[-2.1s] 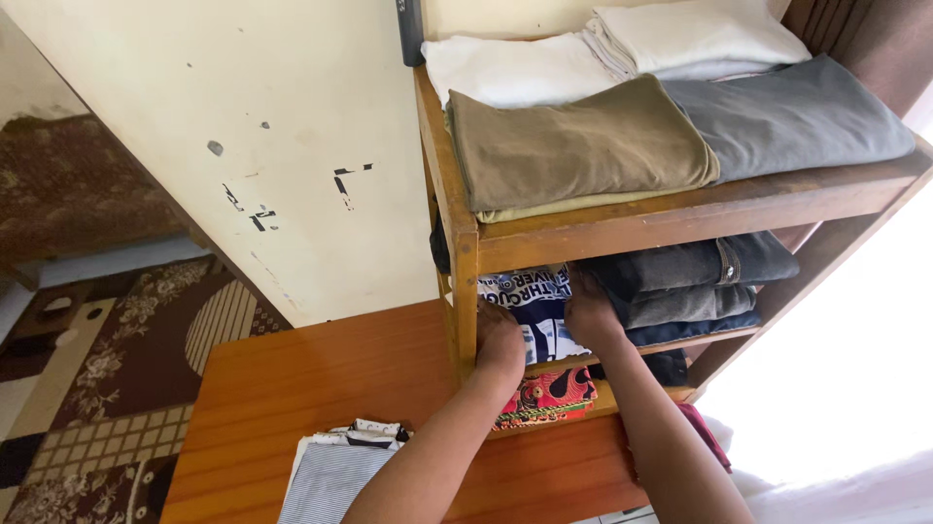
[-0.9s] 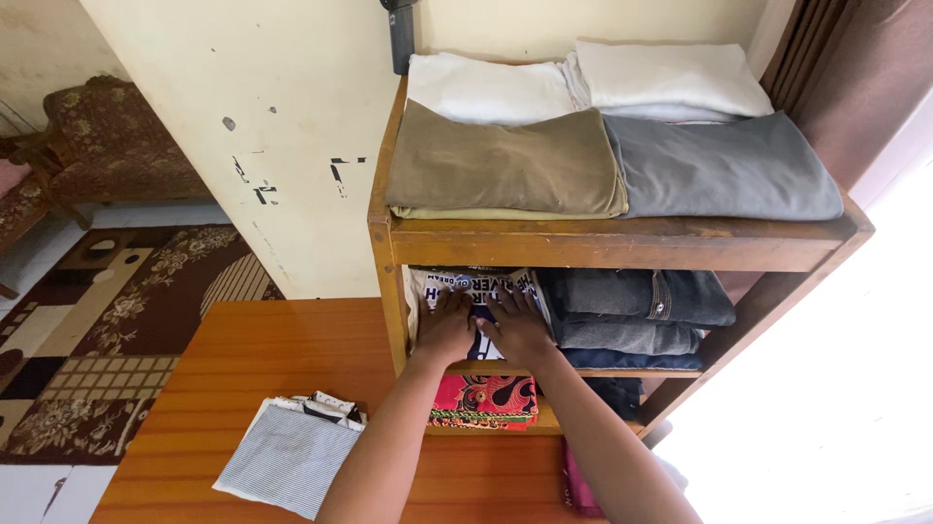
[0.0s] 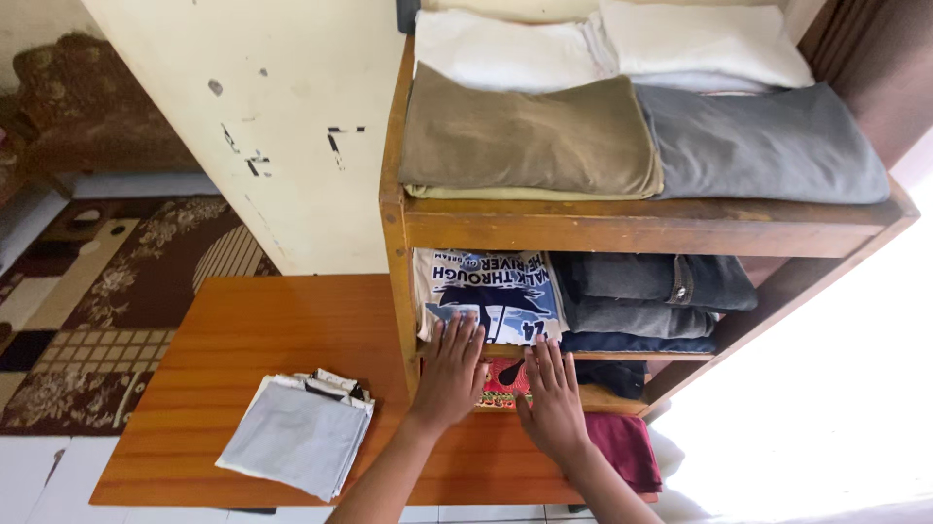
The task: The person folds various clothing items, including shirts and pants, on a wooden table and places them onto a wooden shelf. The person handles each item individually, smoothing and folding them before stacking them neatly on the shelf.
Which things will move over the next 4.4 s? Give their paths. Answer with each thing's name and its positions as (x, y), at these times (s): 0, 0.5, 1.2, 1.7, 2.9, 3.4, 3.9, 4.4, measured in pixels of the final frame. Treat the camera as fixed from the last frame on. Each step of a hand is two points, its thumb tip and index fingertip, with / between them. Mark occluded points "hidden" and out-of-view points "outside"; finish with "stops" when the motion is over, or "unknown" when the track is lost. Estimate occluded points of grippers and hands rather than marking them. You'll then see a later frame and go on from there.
grey striped shirt: (299, 435) (299, 435) (299, 435) (299, 435) (290, 411) (275, 407) (271, 385) (238, 391)
left hand: (486, 362)/(479, 327) (442, 477)/(439, 449) (314, 459)/(305, 433) (280, 447)/(277, 428) (269, 427)/(272, 400) (257, 418)/(266, 387) (200, 381)/(212, 368) (202, 382)/(238, 373)
right hand: (517, 391)/(531, 347) (472, 451)/(481, 404) (382, 450)/(394, 404) (364, 449)/(379, 413) (322, 406)/(345, 375) (247, 439)/(276, 403) (259, 401)/(277, 376) (235, 412)/(255, 395)

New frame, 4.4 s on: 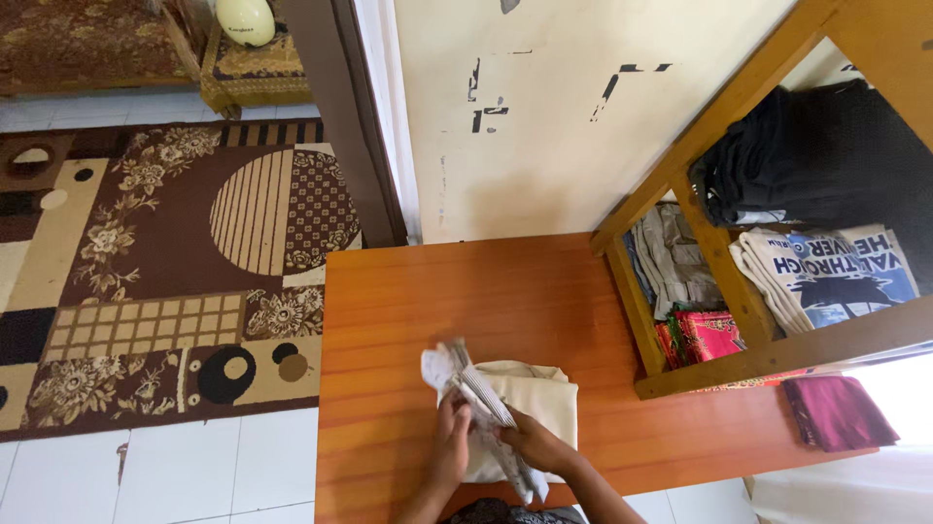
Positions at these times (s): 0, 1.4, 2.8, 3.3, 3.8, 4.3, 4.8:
grey striped shirt: (484, 408) (494, 386) (474, 404) (692, 440) outside (915, 523) outside
left hand: (463, 406)/(465, 384) (466, 426)/(456, 370) (418, 430)/(454, 400) (595, 429)/(616, 410) (763, 517)/(773, 477) (799, 515)/(795, 463) (864, 455)/(837, 390)
right hand: (499, 434)/(493, 407) (516, 367)/(493, 374) (542, 396)/(511, 392) (756, 480)/(763, 441) outside outside outside

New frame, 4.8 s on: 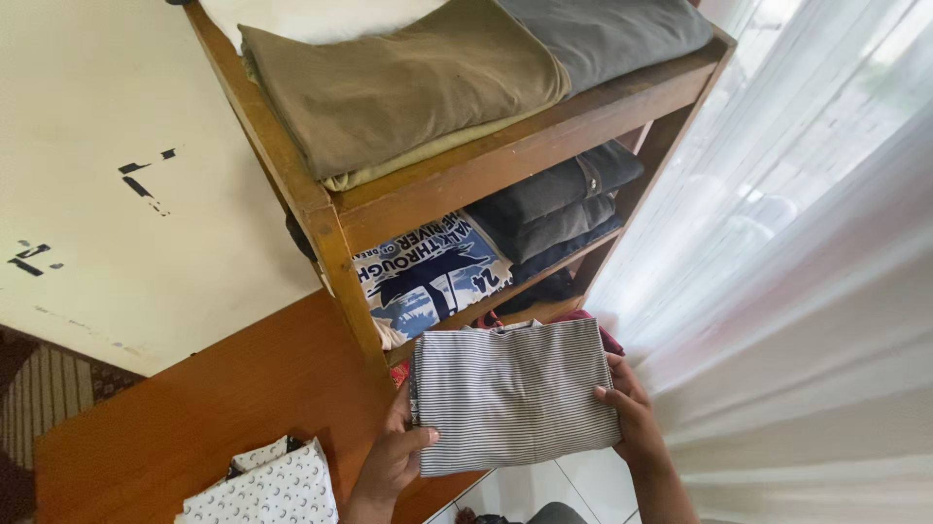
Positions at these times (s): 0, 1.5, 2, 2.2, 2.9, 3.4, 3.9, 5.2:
grey striped shirt: (515, 396) (451, 272) (439, 256) stops
left hand: (433, 434)/(434, 373) (406, 295)/(391, 254) (437, 290)/(417, 263) (437, 286)/(414, 261) (449, 278)/(432, 273) (490, 374)/(454, 351) (426, 464)/(388, 444) outside/(293, 523)
right hand: (599, 392)/(592, 357) (487, 258)/(469, 222) (451, 285)/(435, 255) (450, 284)/(438, 250) (502, 297)/(498, 259) (527, 371)/(512, 328) (454, 418)/(437, 378) (345, 476)/(337, 449)

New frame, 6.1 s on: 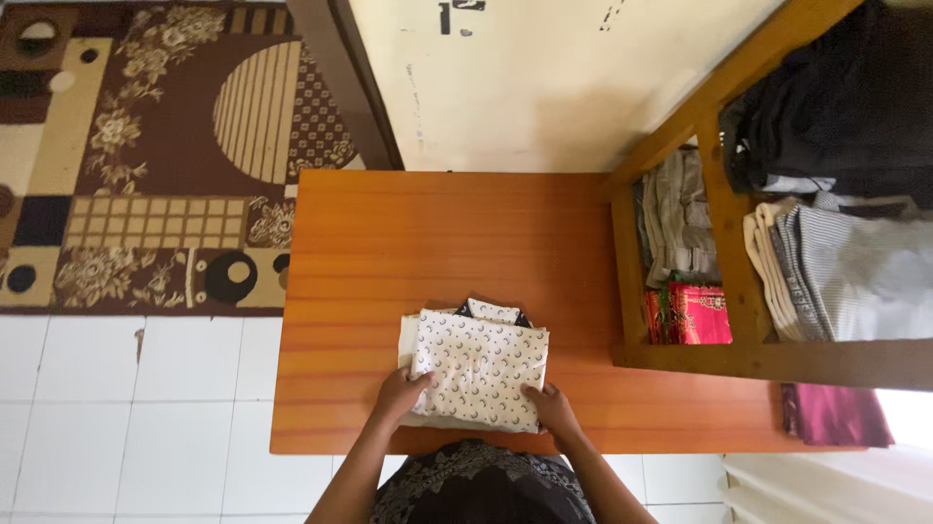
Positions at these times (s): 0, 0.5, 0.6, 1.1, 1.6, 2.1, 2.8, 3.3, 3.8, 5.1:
white crescent-patterned shirt: (480, 368) (482, 372) (482, 372) (496, 379) (492, 381) (527, 365) (477, 395) (466, 381) (549, 426) outside
left hand: (433, 377)/(428, 375) (440, 389)/(452, 375) (441, 391)/(458, 369) (436, 392)/(444, 366) (522, 409)/(518, 350) (481, 396)/(468, 341) (436, 364)/(483, 361) (441, 365)/(469, 361) (513, 397)/(519, 368) outside
right hand: (524, 388)/(526, 398) (528, 385)/(540, 386) (531, 390)/(543, 395) (547, 391)/(531, 379) (535, 390)/(527, 364) (541, 383)/(545, 351) (527, 383)/(518, 340) (517, 430)/(535, 371) (561, 471)/(578, 411) outside

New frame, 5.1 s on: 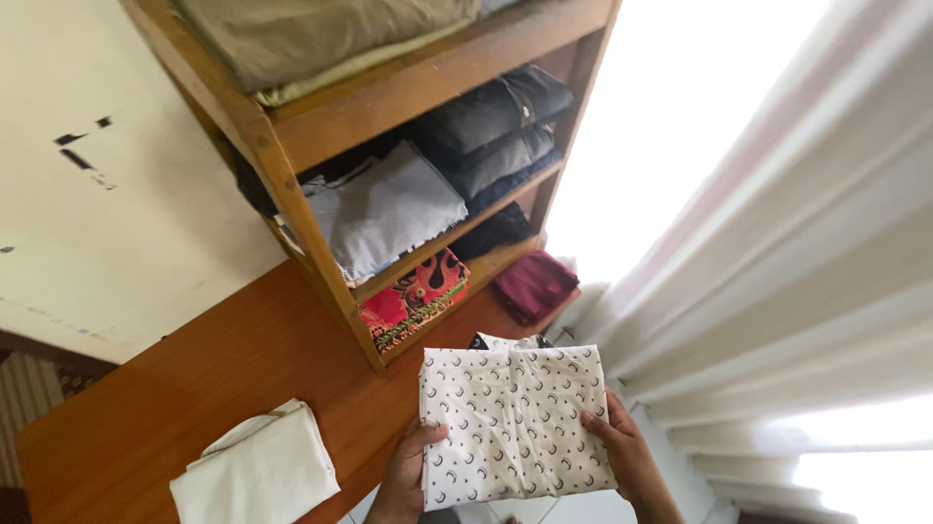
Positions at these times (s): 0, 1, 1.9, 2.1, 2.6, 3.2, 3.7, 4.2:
white crescent-patterned shirt: (515, 422) (421, 240) (390, 223) (385, 210) stops
left hand: (443, 430)/(462, 398) (389, 291)/(373, 250) (350, 229)/(327, 192) (388, 251)/(364, 219) (391, 218)/(351, 209) (403, 289)/(382, 270) (295, 443)/(295, 408) outside
right hand: (584, 411)/(583, 384) (463, 229)/(457, 201) (423, 209)/(410, 174) (399, 220)/(381, 190) (420, 221)/(416, 190) (433, 283)/(408, 259) (371, 344)/(347, 333) (311, 418)/(299, 416)

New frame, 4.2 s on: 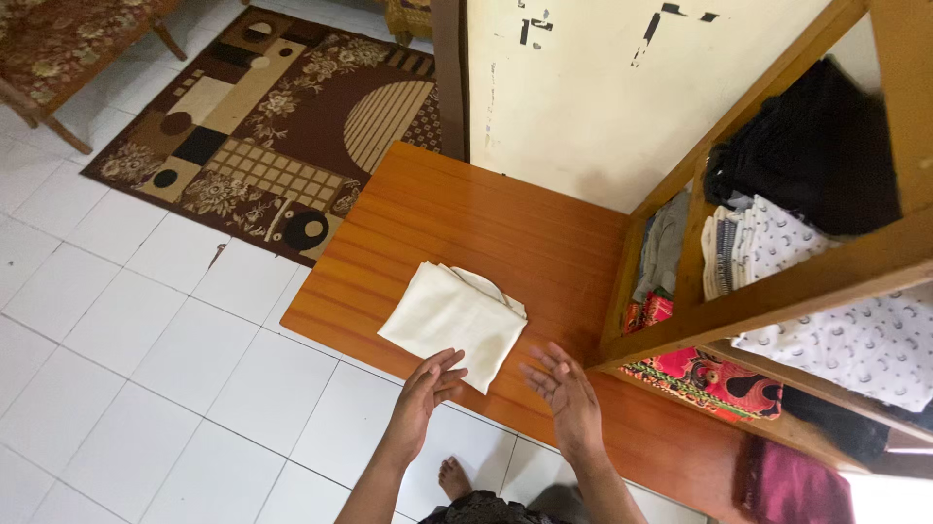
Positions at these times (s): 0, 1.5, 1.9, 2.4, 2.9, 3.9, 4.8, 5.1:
plain cream shirt: (455, 323) (455, 323) (455, 323) (455, 323) (450, 317) (454, 317) (448, 312) (417, 288)
left hand: (434, 365)/(452, 350) (454, 322)/(465, 300) (391, 279)/(386, 254) (414, 305)/(426, 281) (416, 309)/(414, 303) (412, 292)/(426, 297) (396, 281)/(409, 274) (413, 298)/(435, 286)
right hand: (565, 365)/(549, 346) (477, 355)/(504, 338) (476, 335)/(507, 322) (481, 328)/(510, 309) (409, 327)/(441, 306) (450, 301)/(455, 300) (465, 304)/(461, 299) (433, 303)/(444, 298)

